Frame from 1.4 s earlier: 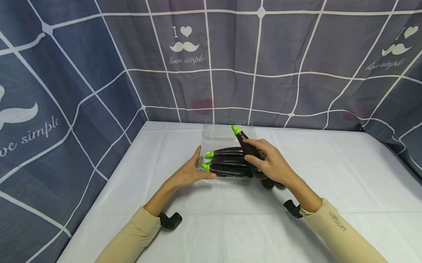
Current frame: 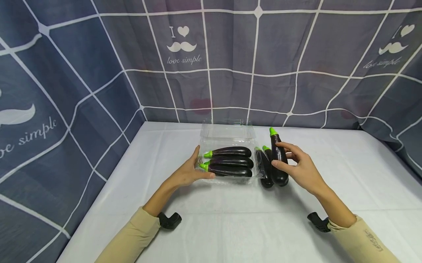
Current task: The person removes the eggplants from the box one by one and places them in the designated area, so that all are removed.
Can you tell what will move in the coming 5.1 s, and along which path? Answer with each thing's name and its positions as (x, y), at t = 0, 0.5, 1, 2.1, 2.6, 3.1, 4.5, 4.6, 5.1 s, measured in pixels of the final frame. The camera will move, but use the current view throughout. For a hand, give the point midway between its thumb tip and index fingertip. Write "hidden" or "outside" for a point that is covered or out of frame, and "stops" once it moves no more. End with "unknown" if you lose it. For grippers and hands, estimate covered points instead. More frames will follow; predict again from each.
dark purple eggplant with green stem: (278, 158) (295, 163) (298, 165) (292, 170) stops
right hand: (274, 152) (291, 157) (294, 160) (292, 162) (292, 162) (293, 163) (294, 162) stops

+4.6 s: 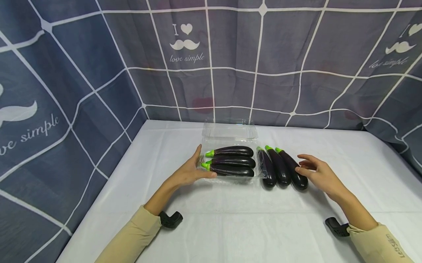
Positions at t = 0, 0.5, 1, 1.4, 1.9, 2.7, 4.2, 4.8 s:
right hand: (297, 162) (298, 160) (293, 157) (280, 156) (260, 154) (236, 149) (229, 149) (227, 143)

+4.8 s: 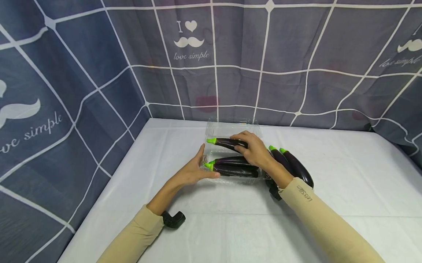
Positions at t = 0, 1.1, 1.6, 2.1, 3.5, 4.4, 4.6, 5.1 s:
dark purple eggplant with green stem: (233, 145) (237, 149) (239, 147) (246, 145) (284, 157) (321, 167) (321, 168) (315, 169)
right hand: (230, 143) (232, 149) (234, 148) (241, 143) (281, 152) (320, 162) (320, 163) (317, 164)

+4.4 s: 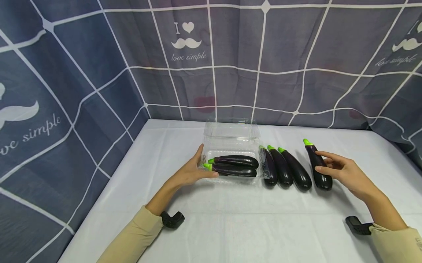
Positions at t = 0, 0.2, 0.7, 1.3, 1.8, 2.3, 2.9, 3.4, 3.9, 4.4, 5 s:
dark purple eggplant with green stem: (318, 166) (318, 167) (313, 168) (309, 169) stops
right hand: (318, 160) (318, 162) (314, 163) (315, 165) (316, 165) (318, 162) (319, 159) (305, 156) (285, 159) (263, 159) (245, 155)

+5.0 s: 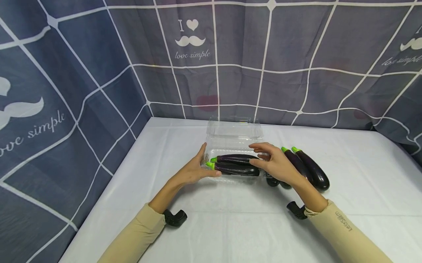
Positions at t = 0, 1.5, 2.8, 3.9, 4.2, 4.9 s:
dark purple eggplant with green stem: (237, 159) (239, 156) (239, 148) (248, 140) (254, 142) (282, 151)
right hand: (248, 154) (234, 157) (236, 149) (244, 139) (250, 140) (279, 148)

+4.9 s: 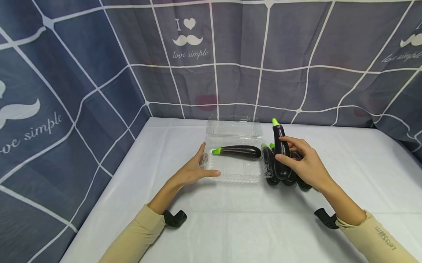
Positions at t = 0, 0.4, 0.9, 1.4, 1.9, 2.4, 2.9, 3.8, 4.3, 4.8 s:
dark purple eggplant with green stem: (281, 150) (305, 159) (327, 164) (336, 165) (327, 171) stops
right hand: (278, 147) (302, 154) (324, 159) (334, 159) (333, 163) stops

